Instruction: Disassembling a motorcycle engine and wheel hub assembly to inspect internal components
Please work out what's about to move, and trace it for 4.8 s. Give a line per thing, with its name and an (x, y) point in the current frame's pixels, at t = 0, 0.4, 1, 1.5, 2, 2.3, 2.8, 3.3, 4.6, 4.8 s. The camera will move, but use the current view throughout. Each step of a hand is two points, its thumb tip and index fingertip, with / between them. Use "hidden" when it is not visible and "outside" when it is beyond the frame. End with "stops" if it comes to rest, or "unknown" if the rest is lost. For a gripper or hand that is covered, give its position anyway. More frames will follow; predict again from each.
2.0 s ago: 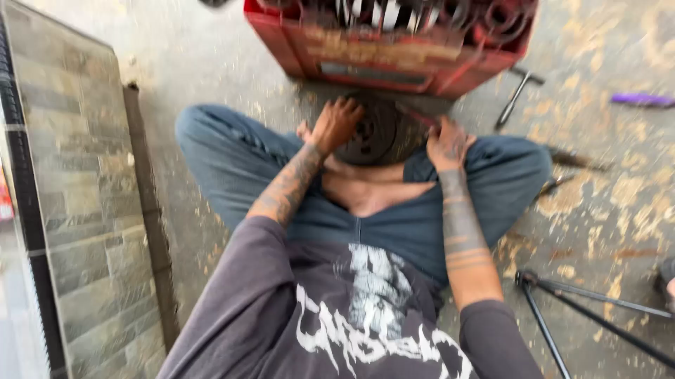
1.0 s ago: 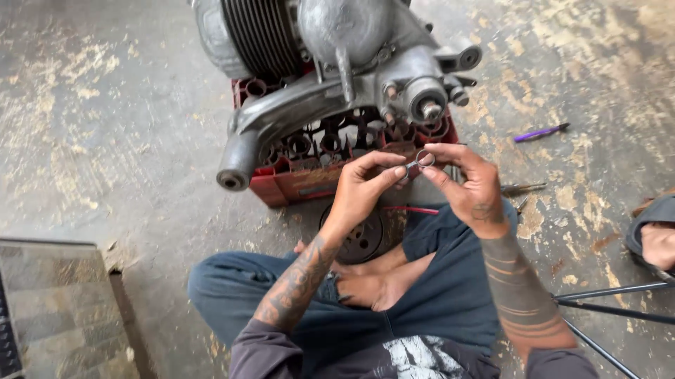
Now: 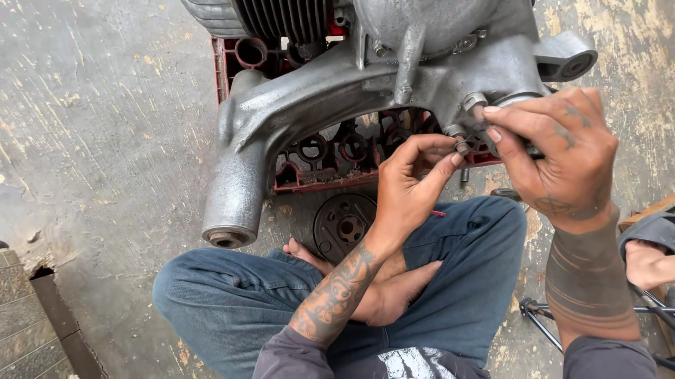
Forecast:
left hand: (456, 162)/(453, 144) (456, 160)/(453, 137) (453, 158)/(459, 128) (458, 161)/(461, 150) (456, 159)/(462, 138) (458, 154)/(458, 134) (463, 154)/(474, 138) (463, 159)/(476, 146) (463, 160)/(466, 147) (456, 157)/(456, 139)
right hand: (493, 125)/(490, 116) (496, 118)/(486, 107) (497, 131)/(496, 105) (500, 114)/(505, 111) (502, 99)/(498, 91) (505, 95)/(498, 86) (585, 216)/(577, 207) (437, 197)/(481, 157) (437, 196)/(478, 145) (432, 195)/(478, 144)

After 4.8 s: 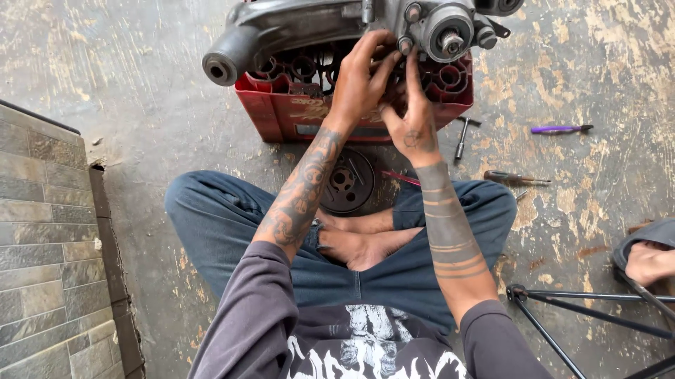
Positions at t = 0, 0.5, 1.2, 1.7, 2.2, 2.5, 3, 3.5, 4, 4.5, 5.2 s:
black figure-eight rubber seal: (407, 28) (401, 20) (402, 31) (405, 22) (407, 17) (403, 27) (399, 23) (405, 24) (400, 26) (396, 32) (415, 48)
left hand: (397, 59)/(394, 38) (382, 37)/(382, 27) (390, 54)/(392, 36) (389, 16)/(393, 2) (396, 20)/(395, 9) (391, 23)/(392, 10) (386, 42)/(387, 17) (391, 57)/(390, 18) (395, 59)/(387, 32) (395, 68)/(383, 42) (404, 83)/(394, 51)
right hand: (386, 109)/(414, 49) (389, 102)/(389, 75) (401, 53)/(395, 62) (412, 83)/(409, 82) (432, 7)/outside (425, 9)/outside (420, 24)/outside (417, 35)/(427, 2) (410, 36)/(416, 6) (411, 50)/(412, 12) (431, 74)/(441, 34)

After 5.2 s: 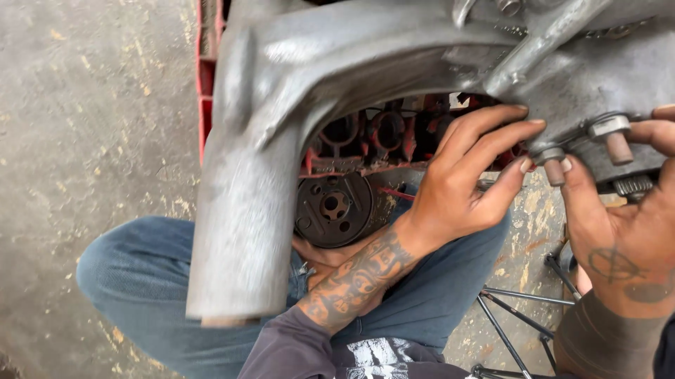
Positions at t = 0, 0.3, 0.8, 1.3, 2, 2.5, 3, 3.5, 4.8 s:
black figure-eight rubber seal: (575, 134) (577, 136) (570, 126) (589, 130) (574, 130) (562, 128) (586, 136) hidden hidden
left hand: (522, 166)/(534, 124) (519, 166)/(537, 125) (516, 154)/(537, 113) (537, 152)/(553, 128) (514, 152)/(536, 124) (519, 163)/(528, 119) (515, 148)/(522, 106) (494, 149)/(608, 96) (453, 129)/(476, 106)
right hand: (565, 160)/(631, 128) (579, 169)/(627, 143) (566, 151)/(625, 128) (575, 141)/(625, 121) (568, 138)/(619, 121) (543, 133)/(602, 125) (554, 176)/(658, 117) (520, 271)/(575, 232) (478, 301)/(492, 255)

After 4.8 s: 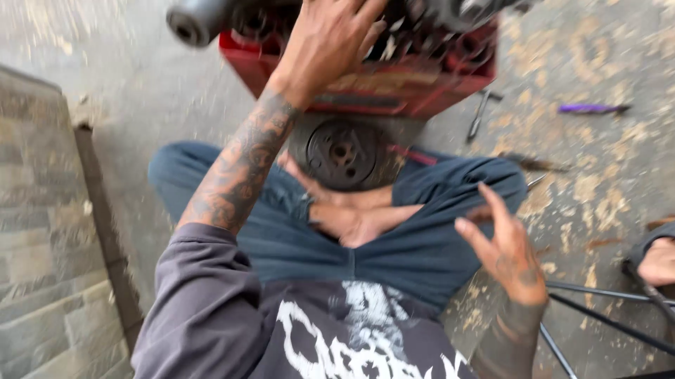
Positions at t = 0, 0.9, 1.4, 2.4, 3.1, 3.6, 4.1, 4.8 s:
small black rubber O-ring: hidden hidden (528, 23) outside outside outside outside outside
left hand: (379, 25)/outside (315, 161)/(315, 154) (323, 158)/(321, 150) (323, 154)/(321, 149) (328, 159)/(323, 153) (514, 39)/outside (503, 16)/outside (513, 8)/outside
right hand: (460, 225)/(482, 185) (329, 157)/(329, 153) (526, 23)/(540, 23) outside outside (502, 13)/outside (505, 13)/outside (500, 13)/outside

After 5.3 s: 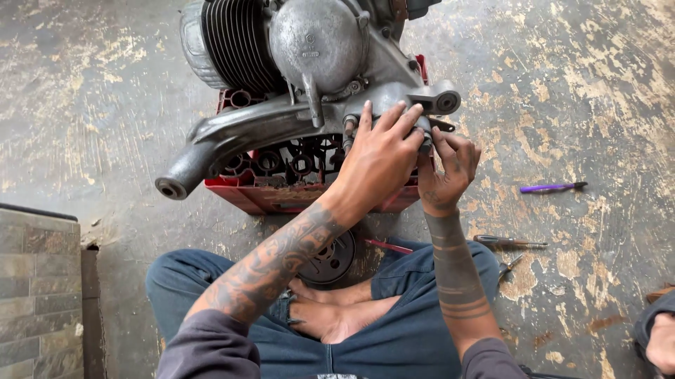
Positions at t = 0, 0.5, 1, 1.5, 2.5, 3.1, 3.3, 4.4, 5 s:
dark round brake backing plate: (324, 253) (324, 253) (324, 253) (324, 253) (337, 261) (370, 262) (375, 226) (370, 126) (365, 118)
left hand: (411, 147)/(418, 133) (409, 150)/(411, 136) (408, 155)/(413, 134) (290, 243)/(281, 218) (289, 276)/(292, 255) (311, 288)/(314, 265) (307, 248)/(310, 223) (318, 160)/(313, 134) (314, 149)/(310, 124)
right hand: (418, 139)/(430, 128) (414, 140)/(430, 128) (413, 151)/(429, 129) (349, 245)/(366, 219) (389, 274)/(386, 251) (408, 276)/(411, 257) (414, 239)/(426, 208) (405, 121)/(423, 87) (412, 110)/(426, 71)

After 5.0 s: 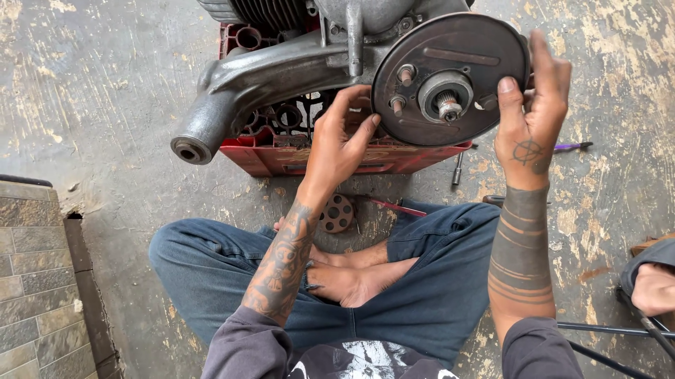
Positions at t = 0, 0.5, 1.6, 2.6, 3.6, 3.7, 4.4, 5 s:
dark round brake backing plate: (448, 86) (443, 80) (444, 86) (447, 79) (460, 94) (459, 94) (442, 81) (448, 92)
left hand: (375, 122)/(371, 91) (374, 128)/(370, 59) (373, 127)/(371, 60) (372, 89)/(381, 57) (422, 148)/(419, 89) (417, 148)/(408, 85) (371, 99)/(373, 59) (371, 109)/(375, 68)
right hand: (504, 78)/(534, 33) (441, 117)/(513, 48) (464, 131)/(534, 66) (499, 106)/(515, 77) (452, 149)/(538, 94) (459, 150)/(549, 90) (501, 116)/(523, 84) (513, 130)/(538, 99)

